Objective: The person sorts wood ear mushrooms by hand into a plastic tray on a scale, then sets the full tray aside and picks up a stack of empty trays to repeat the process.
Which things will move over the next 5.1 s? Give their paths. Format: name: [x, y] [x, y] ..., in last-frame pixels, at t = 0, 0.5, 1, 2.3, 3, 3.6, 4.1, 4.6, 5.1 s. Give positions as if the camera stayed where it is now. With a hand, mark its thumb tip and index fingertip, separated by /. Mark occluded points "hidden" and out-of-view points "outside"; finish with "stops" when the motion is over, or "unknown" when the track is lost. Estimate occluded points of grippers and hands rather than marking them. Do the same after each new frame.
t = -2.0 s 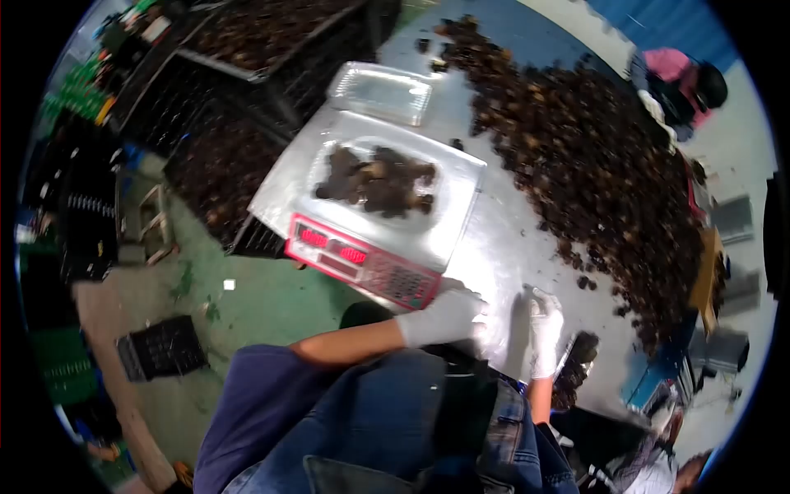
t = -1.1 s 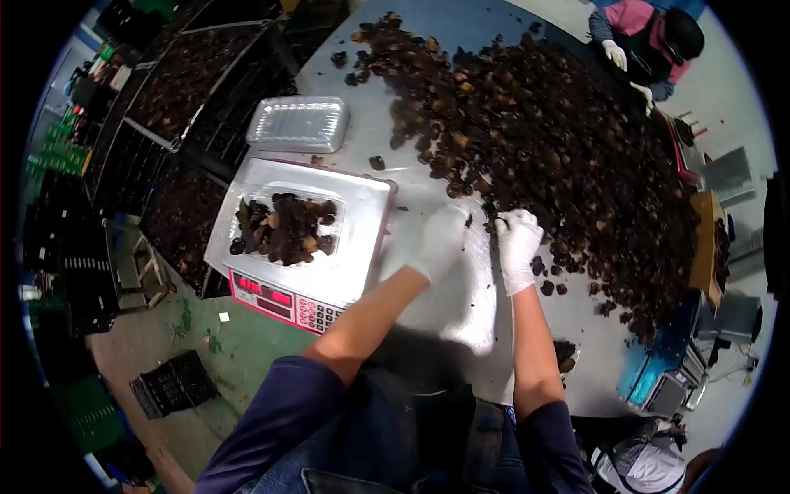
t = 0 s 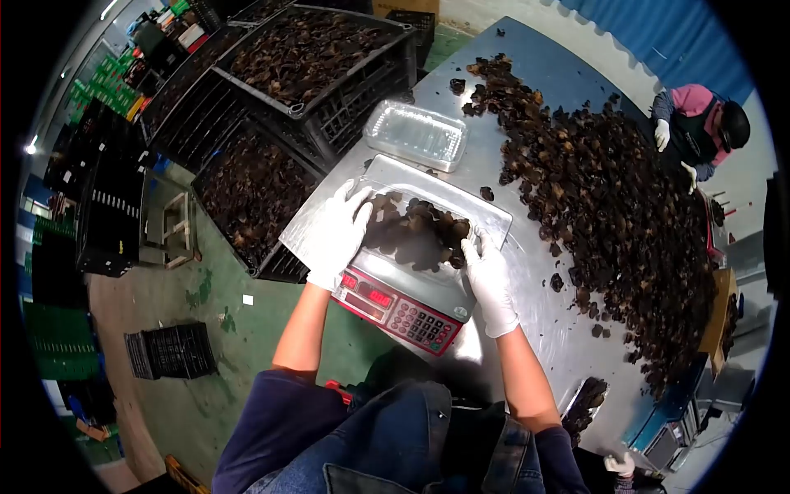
clear plastic tray filled with mushrooms: [415, 232] [507, 299] [575, 426] [624, 417] [624, 417] [624, 417] [624, 417] hidden hidden
left hand: [368, 208]/[366, 190] [469, 260]/[475, 240] [591, 392]/[598, 386] [594, 270]/[598, 256] [560, 420]/[576, 405] [550, 440]/[562, 428] [516, 112]/[493, 95] [482, 64]/[466, 52] [584, 154]/[581, 148]
right hand: [465, 244]/[477, 230] [534, 334]/[551, 317] [560, 449]/[567, 446] [609, 274]/[620, 258] [633, 300]/[641, 282] [600, 324]/[625, 305] [588, 310]/[614, 309] [585, 306]/[607, 304] [591, 304]/[605, 305]

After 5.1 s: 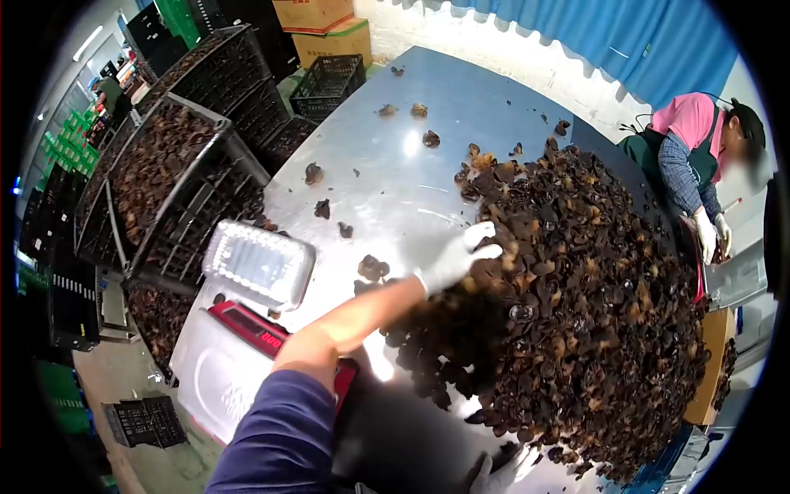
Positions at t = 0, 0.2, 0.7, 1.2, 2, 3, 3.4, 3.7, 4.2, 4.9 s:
stack of empty clear plastic trays: [258, 264] [258, 264] [258, 264] [258, 264] [258, 264] [147, 168] [182, 225] [201, 198] [216, 181] [272, 215]
left hand: [495, 249]/[495, 234] [539, 324]/[530, 294] [557, 368]/[556, 348] [286, 208]/[271, 204] [392, 298]/[404, 275] [91, 227]/[105, 231] [109, 261]/[122, 264] [124, 245]/[140, 249] [133, 242]/[149, 242] [206, 247]/[217, 250]
right hand: [491, 458]/[522, 448] [480, 460]/[536, 447] [522, 426]/[577, 423] [525, 426]/[571, 423] [522, 429]/[573, 423] [219, 299]/[208, 297] [263, 289]/[254, 288] [270, 316]/[267, 311] [255, 300]/[249, 290] [321, 262]/[322, 237]

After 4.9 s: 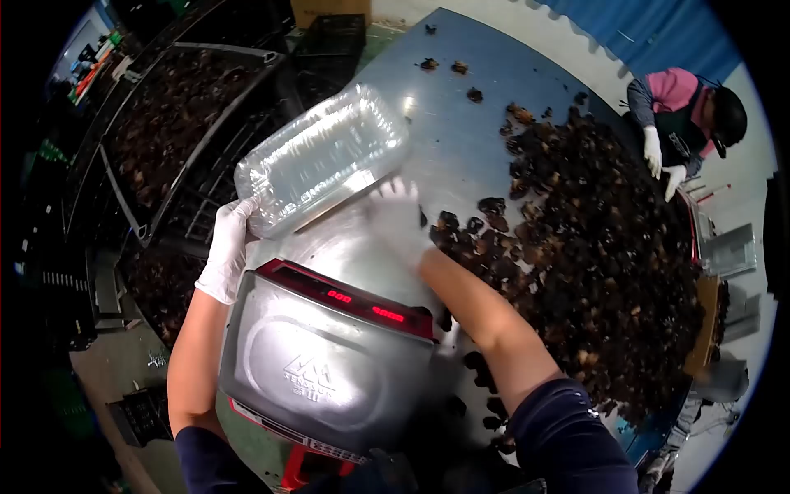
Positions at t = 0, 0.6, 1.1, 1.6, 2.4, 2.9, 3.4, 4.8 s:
stack of empty clear plastic trays: [323, 161] [346, 196] stops
left hand: [255, 196]/[265, 200] [296, 224]/[285, 197] [433, 450]/[435, 417] [476, 436]/[475, 405] [501, 425]/[503, 417] [499, 417]/[499, 412] [545, 444]/[555, 432] [482, 333]/[477, 316]
right hand: [377, 210]/[376, 184] [568, 321]/[580, 295] [445, 458]/[472, 442] [546, 458]/[571, 450] [548, 444]/[552, 440] [564, 441]/[577, 432] [551, 459]/[553, 452] [510, 460]/[515, 453]

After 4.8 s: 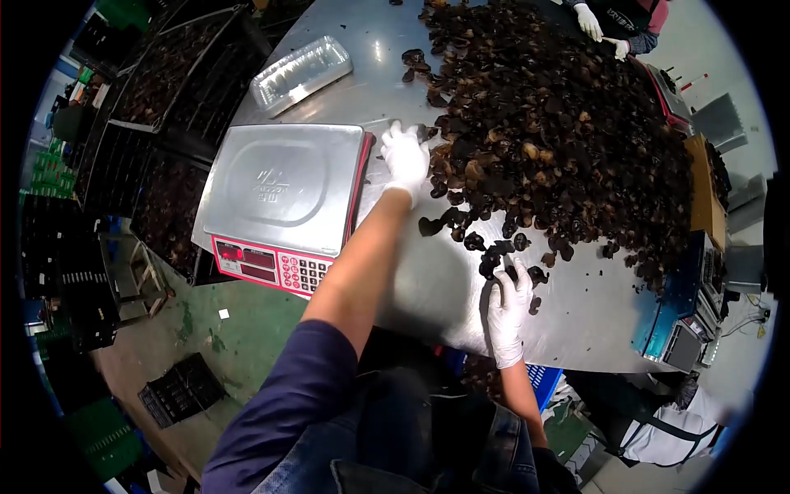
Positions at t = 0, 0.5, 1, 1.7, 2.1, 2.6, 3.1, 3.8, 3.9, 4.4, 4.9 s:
left hand: [423, 143]/[415, 130] [436, 143]/[437, 140] [505, 322]/[510, 308] [470, 190]/[456, 163] [519, 214]/[527, 204] [436, 258]/[421, 224] [458, 266]/[457, 240] [451, 248]/[451, 235] [446, 247]/[446, 235] [413, 241]/[415, 226] [446, 281]/[456, 267]
right hand: [497, 288]/[498, 274] [503, 303]/[504, 290] [575, 341]/[580, 333] [512, 304]/[560, 293] [514, 208]/[553, 192] [551, 308]/[565, 293] [483, 272]/[493, 244] [490, 263]/[499, 247] [496, 249]/[503, 234] [526, 346]/[523, 333] [474, 287]/[480, 271]

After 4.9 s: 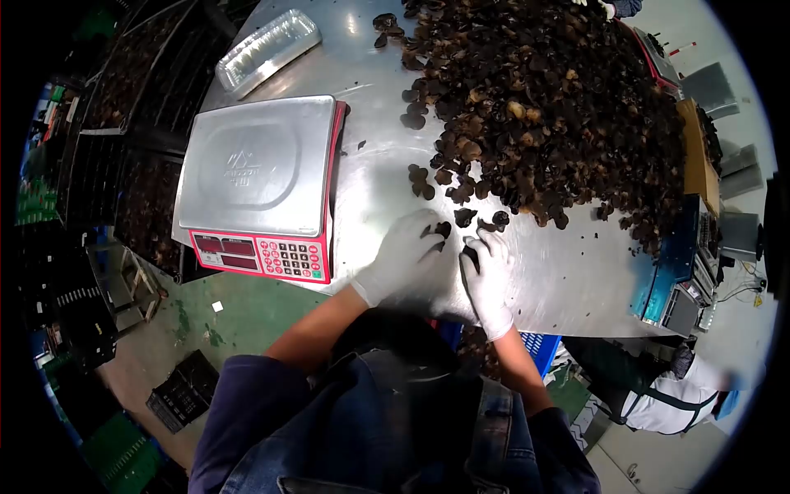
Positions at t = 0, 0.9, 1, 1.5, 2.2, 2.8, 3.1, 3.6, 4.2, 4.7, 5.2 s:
handful of dark wood ear mushrooms: hidden hidden hidden [487, 234] [487, 234] [466, 230] [470, 231] [468, 222] [456, 213] stops
left hand: [435, 252]/[444, 236] [431, 208]/[433, 190] [443, 186]/[447, 172] [473, 189]/[488, 169] [431, 241]/[427, 199] [450, 205]/[455, 185] [460, 175]/[456, 132] [453, 251]/[453, 186] [270, 58]/[269, 59] [262, 63]/[266, 61] [241, 48]/[239, 43]
right hand: [465, 256]/[471, 239] [491, 218]/[510, 195] [509, 197]/[530, 178] [531, 224]/[551, 205] [532, 235]/[549, 218] [475, 209]/[473, 194] [481, 275]/[535, 224] [461, 258]/[497, 195] [512, 261]/[540, 245] [479, 204]/[492, 191] [506, 352]/[509, 343]

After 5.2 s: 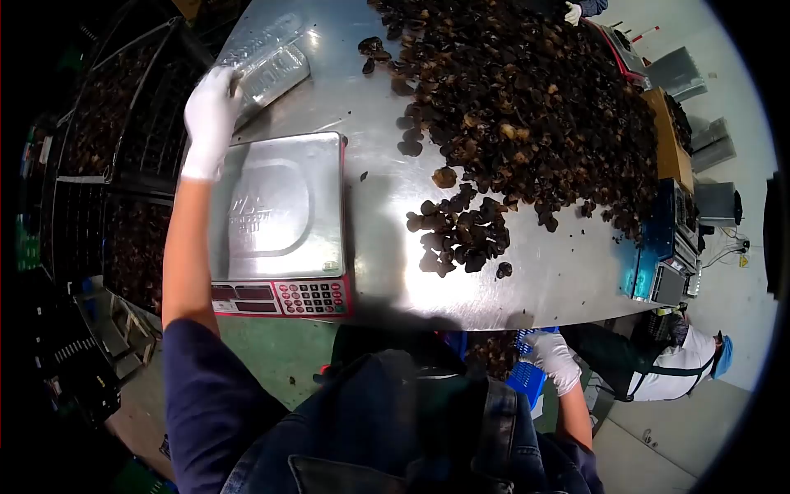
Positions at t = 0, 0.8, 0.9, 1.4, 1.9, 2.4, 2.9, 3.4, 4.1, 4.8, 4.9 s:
single clear plastic tray: [262, 57] [258, 204] stops
handful of dark wood ear mushrooms: [463, 231] [463, 231] [471, 234] [479, 235] [488, 216] [255, 202] stops
left hand: [237, 84]/[234, 79] [435, 289]/[427, 230] [445, 271]/[430, 211] [467, 251]/[484, 205] [479, 218]/[484, 200] [249, 220]/[241, 196] [245, 244]/[212, 189] [454, 264]/[463, 240] [433, 244]/[440, 227] [453, 209]/[448, 174] [451, 216]/[444, 180]
right hand: [519, 350]/[521, 341] [487, 281]/[524, 217] [482, 285]/[518, 221] [472, 256]/[482, 217] [488, 226]/[487, 208] [272, 208]/[246, 190] [348, 211]/[338, 161] [468, 262]/[475, 235] [525, 243]/[525, 233] [463, 199]/[463, 188] [485, 214]/[483, 207]

